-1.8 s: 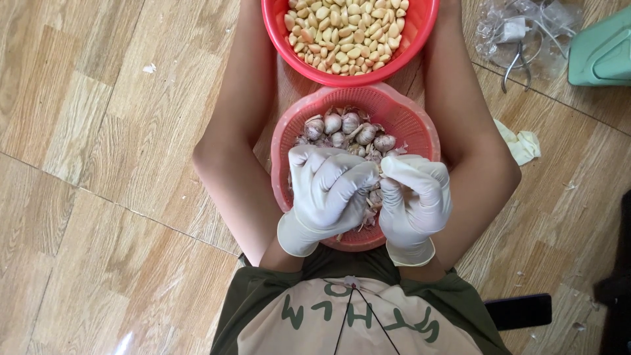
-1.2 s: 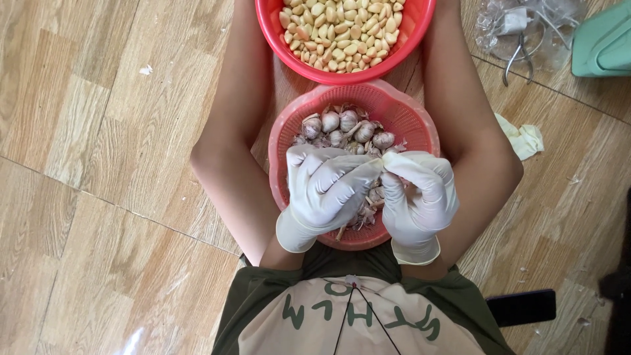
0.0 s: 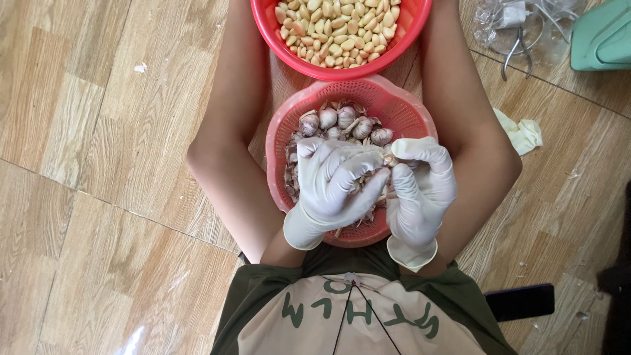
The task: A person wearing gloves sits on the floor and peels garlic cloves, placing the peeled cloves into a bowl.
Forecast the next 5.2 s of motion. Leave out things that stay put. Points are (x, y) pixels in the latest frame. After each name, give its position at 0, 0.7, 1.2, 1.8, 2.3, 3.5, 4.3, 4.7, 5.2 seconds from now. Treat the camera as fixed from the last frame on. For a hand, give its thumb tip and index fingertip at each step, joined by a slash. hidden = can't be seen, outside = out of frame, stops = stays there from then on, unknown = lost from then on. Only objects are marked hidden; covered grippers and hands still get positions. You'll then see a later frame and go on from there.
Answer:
garlic clove: (389, 159) (390, 164) (385, 165) (405, 156) (392, 164) (386, 170) (399, 176) (382, 161) (388, 146)
left hand: (382, 164)/(382, 159) (385, 168)/(385, 159) (380, 157)/(378, 158) (348, 150)/(345, 157) (384, 188)/(378, 159) (378, 174)/(379, 167) (395, 182)/(393, 182) (370, 166)/(371, 165) (375, 149)/(387, 144)
right hand: (400, 161)/(403, 154) (389, 168)/(400, 157) (383, 167)/(391, 159) (412, 153)/(411, 142) (389, 153)/(407, 148) (384, 164)/(387, 178) (387, 161)/(434, 150) (385, 171)/(393, 134) (407, 142)/(398, 132)

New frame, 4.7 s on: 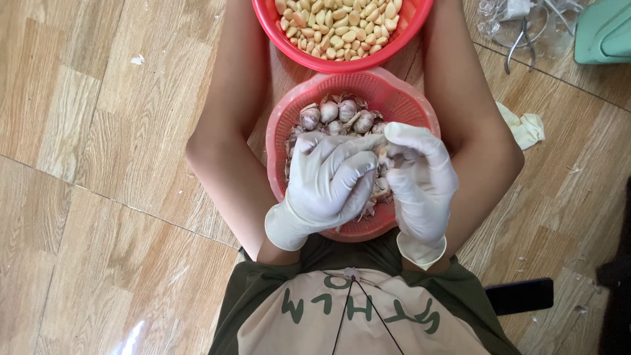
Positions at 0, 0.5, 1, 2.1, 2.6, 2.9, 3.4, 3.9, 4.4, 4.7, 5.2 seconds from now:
garlic clove: (385, 157) (391, 142) (407, 145) (398, 154) (408, 146) (414, 149) (407, 155) (413, 154) (404, 165) (401, 172) (394, 174)
left hand: (373, 162)/(374, 161) (378, 145)/(390, 140) (353, 140)/(351, 143) (383, 153)/(375, 159) (373, 159)/(388, 138) (395, 164)/(414, 152) (395, 151)/(398, 149) (414, 163)/(404, 144) (404, 167)/(397, 162) (401, 179)/(398, 168) (396, 179)/(390, 174)
right hand: (388, 167)/(396, 130) (410, 138)/(401, 128) (420, 138)/(412, 127) (413, 148)/(403, 139) (422, 138)/(420, 132) (426, 144)/(422, 138) (409, 148)/(415, 148) (418, 146)/(425, 150) (407, 157)/(417, 160) (407, 162)/(413, 162) (394, 162)/(400, 161)

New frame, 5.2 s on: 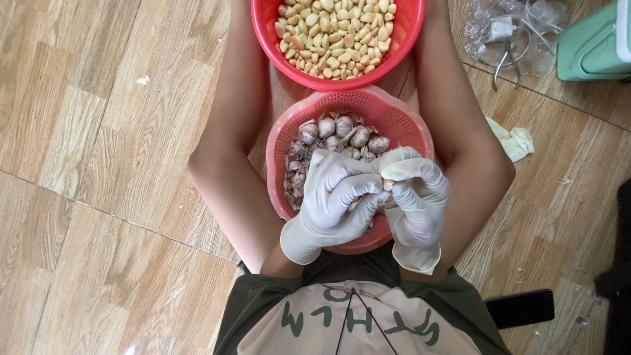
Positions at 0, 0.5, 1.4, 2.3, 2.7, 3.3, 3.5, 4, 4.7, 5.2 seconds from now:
garlic clove: (388, 184) (391, 173) (392, 175) (398, 184) (389, 182) (386, 183) (394, 187) (389, 181) (391, 188) (389, 202)
left hand: (389, 189)/(384, 184) (388, 181)/(389, 169) (384, 183)/(388, 169) (397, 194)/(396, 171) (387, 181)/(390, 164) (374, 186)/(379, 168) (388, 195)/(389, 170) (380, 183)/(384, 169) (380, 194)/(382, 186) (383, 204)/(392, 205)
right hand: (388, 173)/(394, 173) (389, 179)/(394, 173) (383, 177)/(400, 164) (373, 182)/(405, 170) (364, 181)/(396, 155) (398, 173)/(391, 166) (405, 170)/(398, 171) (405, 184)/(393, 169) (378, 181)/(384, 172) (369, 200)/(383, 183)

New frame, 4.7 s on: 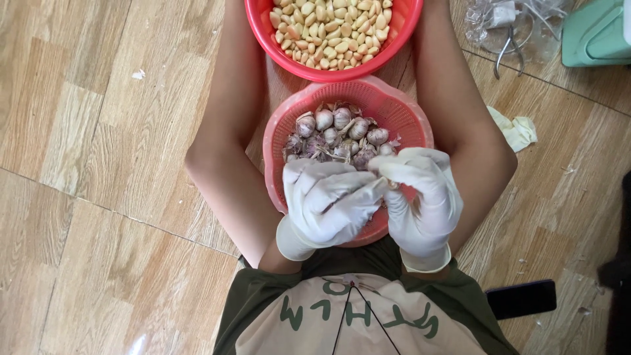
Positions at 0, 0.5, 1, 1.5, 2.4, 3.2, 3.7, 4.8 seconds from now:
garlic clove: (390, 183) (388, 198) (373, 187) (375, 185) hidden hidden hidden hidden
left hand: (378, 189)/(381, 181) (381, 200)/(391, 201) (356, 179)/(376, 188) (354, 172)/(377, 181) (340, 138)/(333, 117) (346, 132)/(339, 133) (333, 186)/(330, 167) (348, 136)/(336, 110)
right hand: (376, 176)/(383, 167) (367, 196)/(382, 178) (359, 188)/(369, 178) (360, 181)/(372, 172) (379, 153)/(373, 140) (358, 145)/(371, 151) (339, 228)/(328, 167) (398, 114)/(386, 109)

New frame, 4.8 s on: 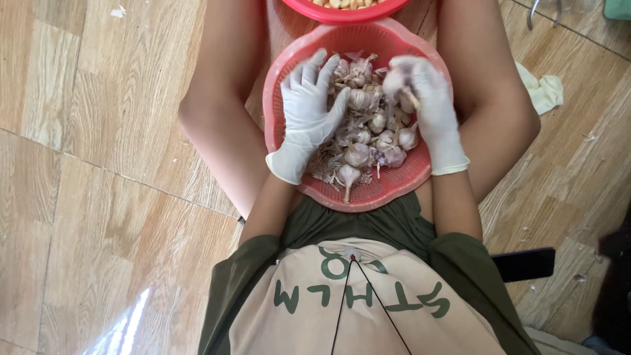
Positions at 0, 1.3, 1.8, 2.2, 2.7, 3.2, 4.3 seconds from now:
garlic bulb with stem: (406, 97) (358, 83) (370, 100) (387, 83) (379, 84) (398, 86) hidden
left hand: (352, 90)/(340, 58) (358, 60)/(357, 63) (353, 52)/(358, 79) (389, 116)/(389, 55) (384, 108)/(371, 84) (328, 125)/(319, 109) (348, 94)/(352, 78)
right hand: (412, 64)/(398, 59) (404, 45)/(376, 55) (406, 64)/(377, 80) (414, 64)/(390, 67) (385, 74)/(381, 47) (401, 64)/(392, 54) (344, 91)/(346, 55)

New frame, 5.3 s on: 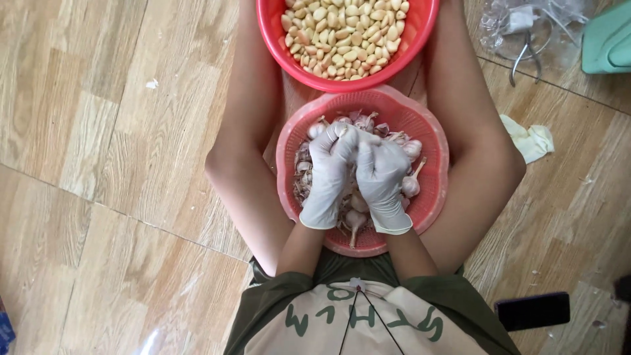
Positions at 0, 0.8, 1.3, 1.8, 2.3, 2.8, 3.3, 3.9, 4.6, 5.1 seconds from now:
garlic bulb with stem: hidden (361, 161) (383, 154) (371, 167) (388, 160) (388, 171) (363, 178) (375, 170) (367, 165) (370, 151)
left hand: (367, 124)/(362, 141) (350, 148)/(365, 153) (393, 168)/(393, 135) (358, 142)/(390, 148) (401, 177)/(395, 139) (392, 181)/(388, 150) (367, 141)/(380, 145) (375, 173)/(371, 148) (371, 163)/(367, 147) (362, 152)/(357, 145)
right hand: (362, 137)/(360, 152) (340, 168)/(351, 127) (401, 141)/(392, 134) (393, 156)/(390, 158) (416, 134)/(397, 141) (388, 149)/(397, 152) (360, 160)/(374, 166) (384, 141)/(379, 147) (380, 148)/(373, 145) (386, 129)/(375, 126)

